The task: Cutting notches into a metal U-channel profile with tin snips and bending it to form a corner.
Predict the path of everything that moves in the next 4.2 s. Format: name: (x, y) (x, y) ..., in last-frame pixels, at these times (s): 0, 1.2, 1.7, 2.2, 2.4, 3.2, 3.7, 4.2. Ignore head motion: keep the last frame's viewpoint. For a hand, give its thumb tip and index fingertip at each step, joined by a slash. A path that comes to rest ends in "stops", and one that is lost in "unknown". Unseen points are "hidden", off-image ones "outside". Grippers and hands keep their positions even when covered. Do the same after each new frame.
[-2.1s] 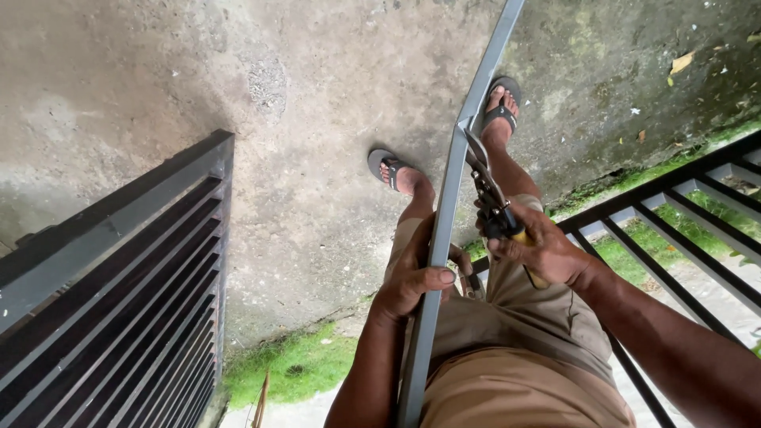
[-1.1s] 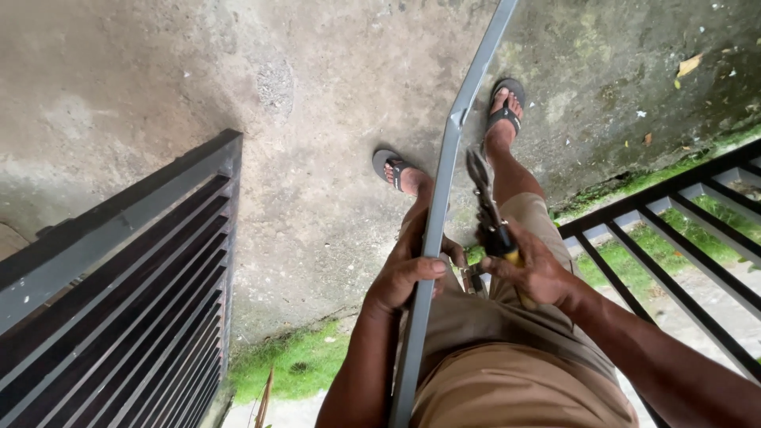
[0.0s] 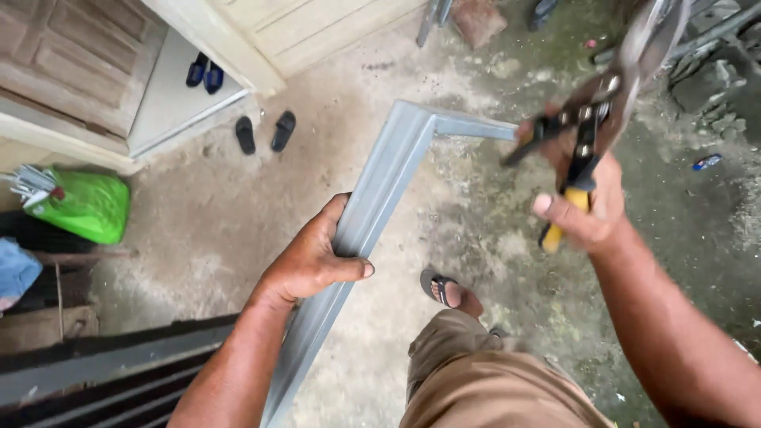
grey metal U-channel profile: (339, 279) hidden hidden outside outside outside outside outside
tin snips with yellow and black handles: (598, 117) outside outside outside outside outside outside outside
right hand: (540, 198)/(547, 116) outside outside outside outside outside outside outside

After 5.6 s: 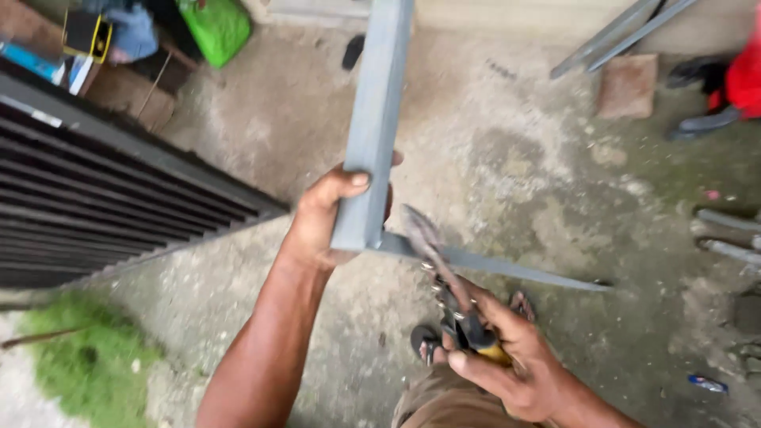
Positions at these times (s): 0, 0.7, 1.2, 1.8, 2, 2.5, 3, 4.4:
grey metal U-channel profile: (380, 95) outside outside outside outside outside outside (732, 92)
tin snips with yellow and black handles: (458, 303) outside outside outside outside outside outside outside
left hand: (365, 178)/(403, 157) (563, 13)/(603, 7) outside outside outside outside outside (740, 27)/outside
right hand: (458, 351)/(447, 283) outside/(732, 219) (757, 234)/(727, 218) outside outside outside outside outside

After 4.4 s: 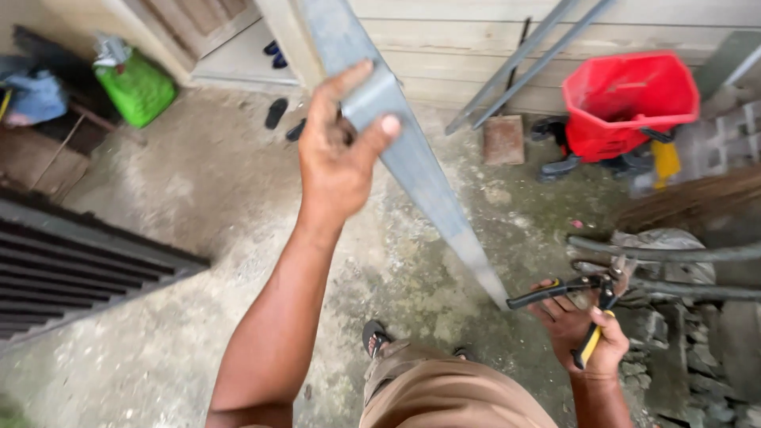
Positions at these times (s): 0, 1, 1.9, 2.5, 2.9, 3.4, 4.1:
grey metal U-channel profile: (410, 160) (306, 189) (312, 153) (293, 213) (298, 239) (275, 258) (291, 252)
tin snips with yellow and black handles: (598, 295) (438, 239) (432, 124) (373, 119) (342, 165) (314, 181) (338, 181)
left hand: (394, 123)/(367, 70) (215, 134)/(199, 131) (115, 216)/(109, 223) (160, 387)/(166, 380) (195, 420)/(200, 420) (206, 396)/(224, 401) (212, 376)/(233, 373)
right hand: (594, 315)/(591, 289) (440, 245)/(434, 240) (442, 138)/(425, 128) (382, 145)/(363, 121) (350, 185)/(335, 169) (326, 199)/(309, 186) (344, 197)/(330, 186)

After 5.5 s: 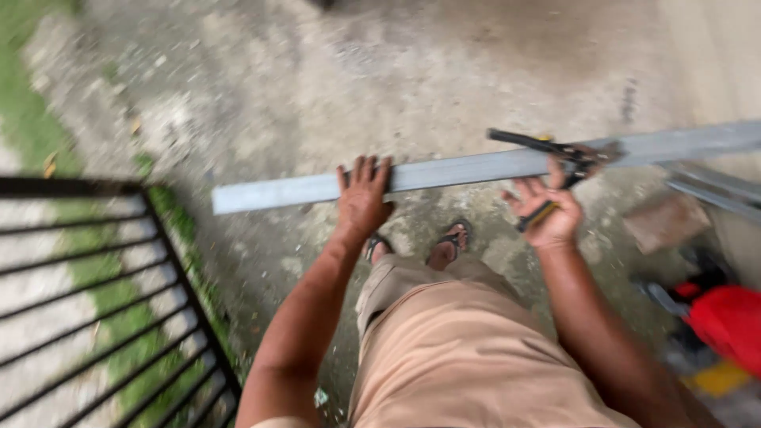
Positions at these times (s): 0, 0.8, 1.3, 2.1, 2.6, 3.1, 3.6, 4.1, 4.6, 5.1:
grey metal U-channel profile: (476, 169) (532, 144) (606, 107) (601, 103) (609, 102) (540, 124) (518, 144) (518, 142) (533, 133) (548, 116)
tin snips with yellow and black handles: (568, 164) (637, 131) (751, 76) (759, 58) outside outside (660, 276) (618, 306) (584, 341) (618, 325)
left hand: (391, 208)/(388, 158) (421, 187)/(408, 155) (488, 162)/(477, 126) (502, 159)/(487, 125) (518, 153)/(506, 118) (490, 166)/(483, 130) (484, 173)/(476, 143) (484, 173)/(477, 141) (492, 164)/(481, 136) (517, 142)/(510, 116)
right hand: (549, 193)/(553, 160) (600, 171)/(608, 123) (714, 126)/(713, 68) (717, 106)/(714, 59) (731, 98)/(728, 53) (725, 197)/(736, 154) (641, 292)/(646, 265) (596, 320)/(602, 297) (570, 346)/(562, 324) (604, 332)/(594, 311)

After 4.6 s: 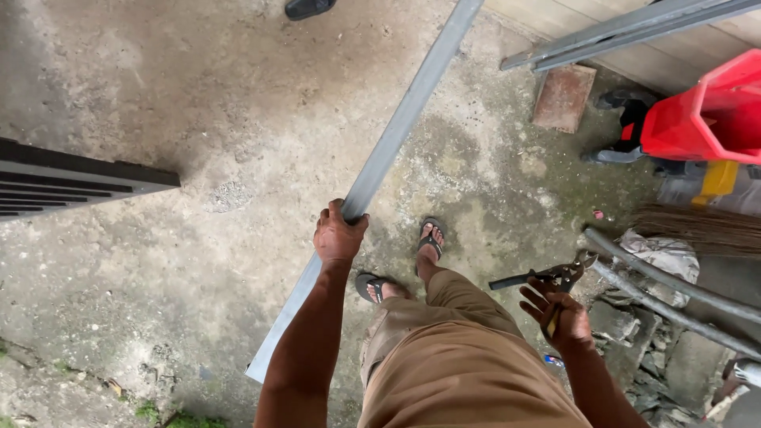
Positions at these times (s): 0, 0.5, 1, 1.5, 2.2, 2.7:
grey metal U-channel profile: (375, 170) (376, 144) (374, 143) (363, 160) (381, 143) (393, 132)
tin snips with yellow and black handles: (559, 282) (573, 245) (573, 205) (567, 252) outside outside
left hand: (366, 218)/(341, 204) (372, 183)/(350, 169) (374, 193)/(344, 175) (348, 265)/(305, 238) unknown
right hand: (551, 298)/(534, 279) (566, 262)/(548, 248) (569, 224)/(552, 211) (560, 269)/(550, 255) (613, 422)/outside outside

